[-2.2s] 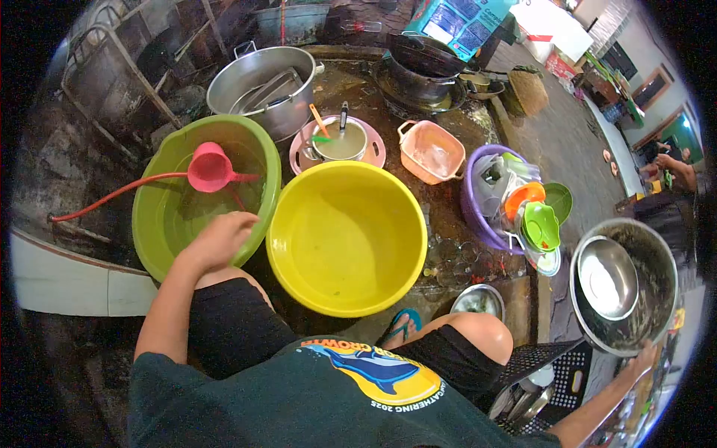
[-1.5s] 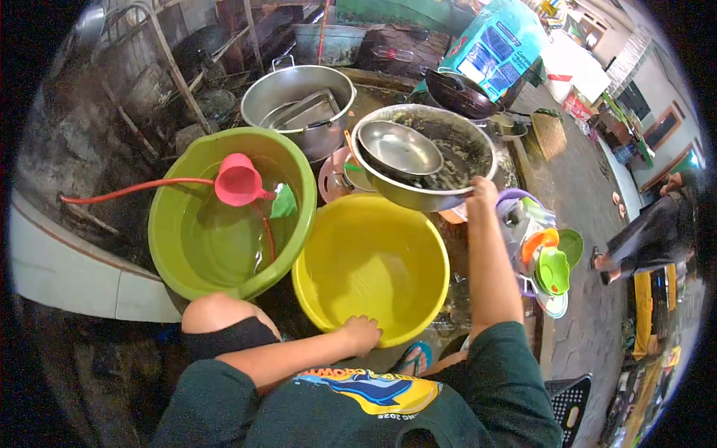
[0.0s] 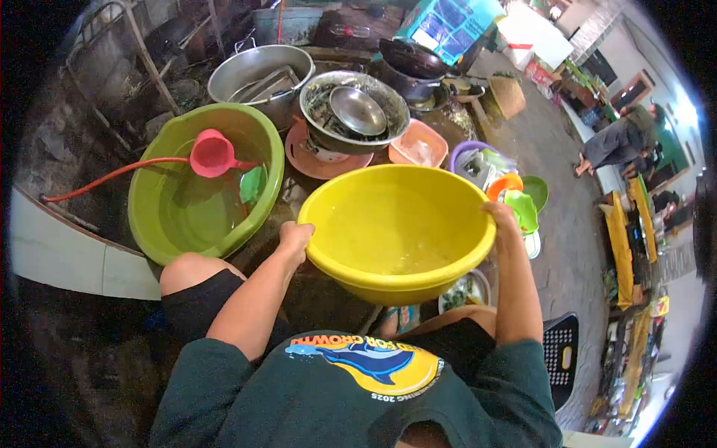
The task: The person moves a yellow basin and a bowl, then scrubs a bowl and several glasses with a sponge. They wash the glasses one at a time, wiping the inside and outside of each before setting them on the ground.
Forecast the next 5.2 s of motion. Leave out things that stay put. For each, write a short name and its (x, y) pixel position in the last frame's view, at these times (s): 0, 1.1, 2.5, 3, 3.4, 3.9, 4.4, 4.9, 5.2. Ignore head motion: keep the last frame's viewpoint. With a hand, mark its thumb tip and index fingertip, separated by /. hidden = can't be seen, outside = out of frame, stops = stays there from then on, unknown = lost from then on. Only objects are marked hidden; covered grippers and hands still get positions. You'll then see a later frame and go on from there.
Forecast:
yellow plastic basin: (397, 232) (444, 111) (455, 135) (474, 138) (463, 92) (521, 69) (611, 268) (598, 360) (585, 353)
left hand: (311, 229)/(312, 227) (346, 128)/(351, 133) (380, 133)/(381, 115) (427, 83)/(447, 63) (405, 36)/(415, 15) (486, 48)/(468, 18) (381, 83)/(370, 68) (148, 138)/(147, 137) (147, 135)/(148, 135)
right hand: (482, 206)/(480, 206) (455, 10)/(454, 14) (534, 237)/(534, 241) (474, 223)/(469, 216) (429, 226)/(420, 212) (551, 202)/(548, 188) (605, 310)/(604, 309) (590, 378)/(585, 379) (577, 376)/(576, 380)

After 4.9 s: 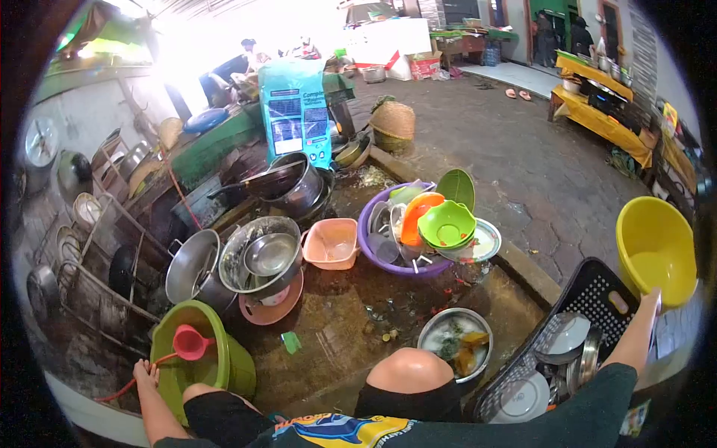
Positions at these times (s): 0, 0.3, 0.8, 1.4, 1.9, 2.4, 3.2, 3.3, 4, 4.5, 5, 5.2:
yellow plastic basin: (656, 251) (639, 260) (614, 250) stops
yellow sponge: (472, 347) (472, 347) (472, 347) (472, 347) (472, 347) (457, 355) (451, 311) (407, 311) (370, 332) (258, 330) (257, 323) (264, 328)
clear glass mug: hidden hidden hidden hidden hidden hidden hidden hidden (365, 345) (263, 345) (266, 350) (270, 350)
left hand: (138, 360)/(139, 358) (135, 359)/(137, 357) (142, 377)/(144, 375) (210, 408)/(208, 404) (213, 410)/(212, 408) (213, 409)/(212, 408) (204, 416)/(203, 415) (203, 416)/(203, 415) (163, 344)/(161, 336) (276, 359)/(253, 324) (280, 360)/(268, 337) (281, 361)/(260, 333)
right hand: (657, 287)/(654, 291) (641, 299)/(644, 302) (630, 282)/(638, 269) (427, 300)/(424, 293) (440, 346)/(442, 343) (464, 335)/(467, 332) (449, 313)/(450, 306) (413, 312)/(410, 306) (373, 340)/(374, 335) (259, 338)/(263, 329) (240, 340)/(243, 335) (260, 330)/(273, 329)

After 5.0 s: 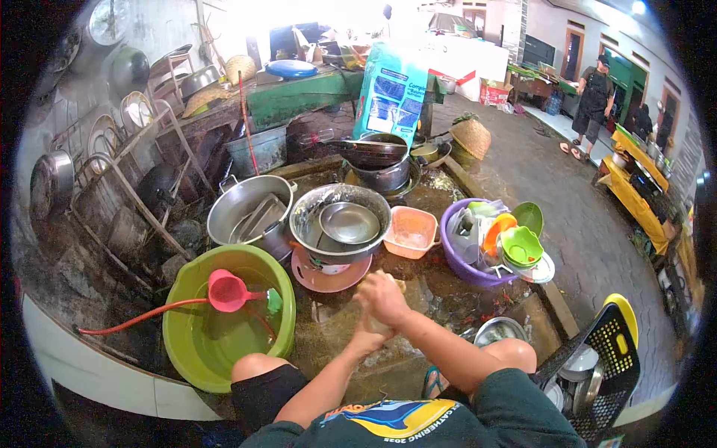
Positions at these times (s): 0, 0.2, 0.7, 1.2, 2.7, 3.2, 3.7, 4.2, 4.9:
yellow sponge: (394, 287) (377, 294) (353, 300) (358, 326) (391, 291) (379, 318) (465, 296) (459, 253) (392, 288)
clear glass mug: (379, 318) (381, 319) (347, 303) (355, 325) (370, 319) (367, 311) (327, 319) (330, 326) (330, 326)
left hand: (398, 330)/(383, 304) (393, 332)/(371, 299) (337, 296)/(335, 285) (345, 301)/(348, 301) (366, 307)/(369, 297) (353, 301)/(356, 296) (321, 328)/(315, 322) (347, 343)/(345, 346) (385, 310)/(387, 317)
right hand: (358, 302)/(363, 298) (371, 296)/(378, 297) (359, 309)/(348, 298) (351, 345)/(338, 327) (371, 310)/(368, 303) (376, 307)/(372, 312) (461, 295)/(464, 295) (453, 255)/(456, 256) (373, 303)/(371, 296)

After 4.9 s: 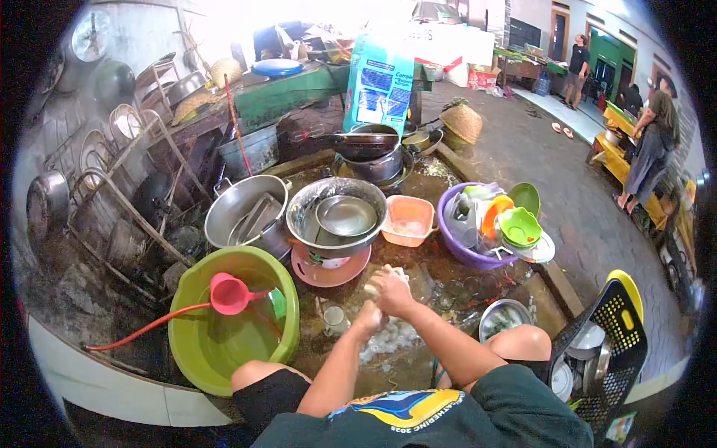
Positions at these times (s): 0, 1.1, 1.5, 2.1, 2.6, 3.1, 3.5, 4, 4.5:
yellow sponge: (392, 276) (452, 288) (443, 298) (386, 291) (358, 314) (371, 323) (380, 312) (406, 277) (395, 279)
clear glass mug: hidden hidden (438, 308) (378, 294) (355, 313) (368, 322) (374, 309) (379, 309) (386, 309)
left hand: (387, 298)/(389, 305) (335, 331)/(331, 330) (336, 330)/(332, 329) (363, 290)/(354, 280) (344, 286)/(355, 290) (358, 295)/(353, 306) (371, 297)/(371, 291) (366, 295)/(379, 293) (375, 293)/(383, 285)
right hand: (374, 292)/(371, 284) (445, 292)/(446, 289) (437, 304)/(441, 301) (387, 296)/(377, 289) (361, 336)/(346, 316) (371, 353)/(349, 324) (377, 324)/(361, 303) (393, 274)/(398, 278) (393, 282)/(390, 273)

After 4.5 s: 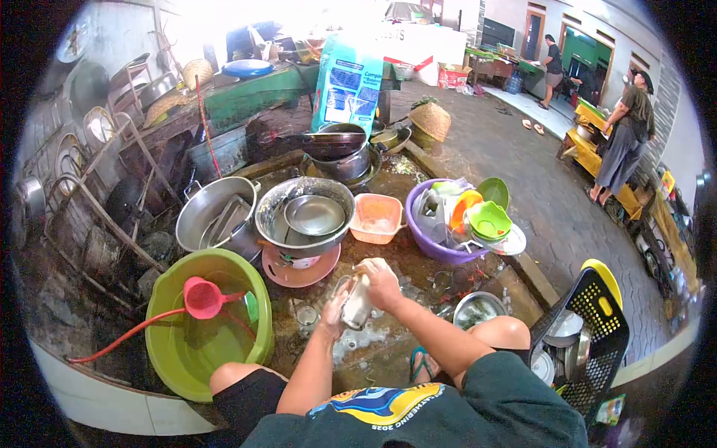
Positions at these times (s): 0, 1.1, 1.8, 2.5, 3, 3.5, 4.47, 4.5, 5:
yellow sponge: (364, 276) (362, 331) (429, 287) (397, 305) (378, 283) (373, 277) (346, 319) (349, 322) (359, 314)
clear glass mug: (356, 305) (363, 298) (332, 324) (324, 334) stops
clear glass mug: hidden hidden hidden (380, 314) (375, 321) (362, 304) (338, 313) (341, 318) (351, 311)
left hand: (346, 290)/(353, 282) (340, 300)/(343, 287) (323, 335)/(325, 335) (350, 335)/(345, 338) (372, 318)/(383, 314) (358, 307)/(364, 298) (327, 288)/(343, 298) (332, 290)/(345, 302) (342, 293)/(344, 292)
right hand: (362, 278)/(359, 269) (354, 311)/(348, 314) (425, 292)/(427, 286) (395, 311)/(391, 311) (373, 298)/(374, 296) (360, 298)/(362, 293) (333, 336)/(322, 315) (332, 342)/(321, 318) (351, 317)/(341, 312)

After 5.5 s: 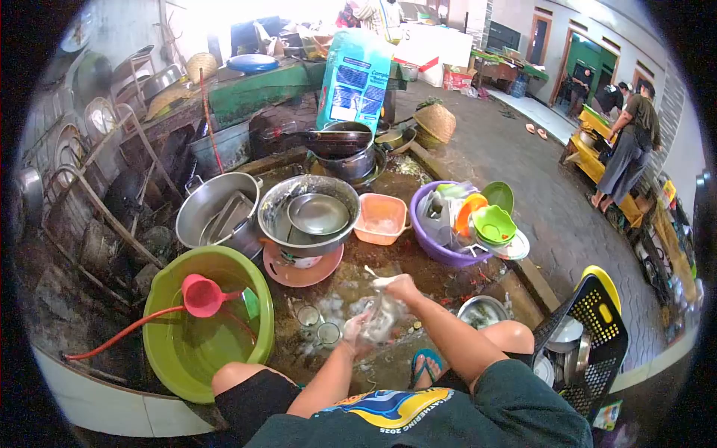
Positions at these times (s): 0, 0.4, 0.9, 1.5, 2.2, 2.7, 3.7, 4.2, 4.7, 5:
yellow sponge: (382, 282) (376, 290) (395, 334) (385, 330) (490, 321) (489, 284) (414, 282) (375, 339) (371, 327) (388, 284)
clear glass mug: (380, 318) (375, 319) (372, 312) (353, 337) (353, 325) (354, 329) hidden hidden hidden hidden
clear glass mug: hidden hidden hidden hidden hidden hidden (405, 290) (369, 336) (360, 329) (365, 316)
left hand: (371, 312)/(387, 313) (370, 305)/(380, 302) (345, 305)/(352, 303) (357, 345)/(360, 339) (361, 337)/(352, 334) (374, 357)/(371, 365) (391, 307)/(377, 290) (373, 318)/(375, 319) (362, 309)/(366, 315) (350, 300)/(365, 300)
right hand: (378, 290)/(381, 292) (364, 313)/(362, 304) (368, 315)/(360, 315) (387, 334)/(393, 327) (485, 331)/(487, 324) (488, 288)/(491, 285) (423, 301)/(417, 288) (380, 355)/(352, 345) (384, 348)/(379, 340) (389, 304)/(385, 293)

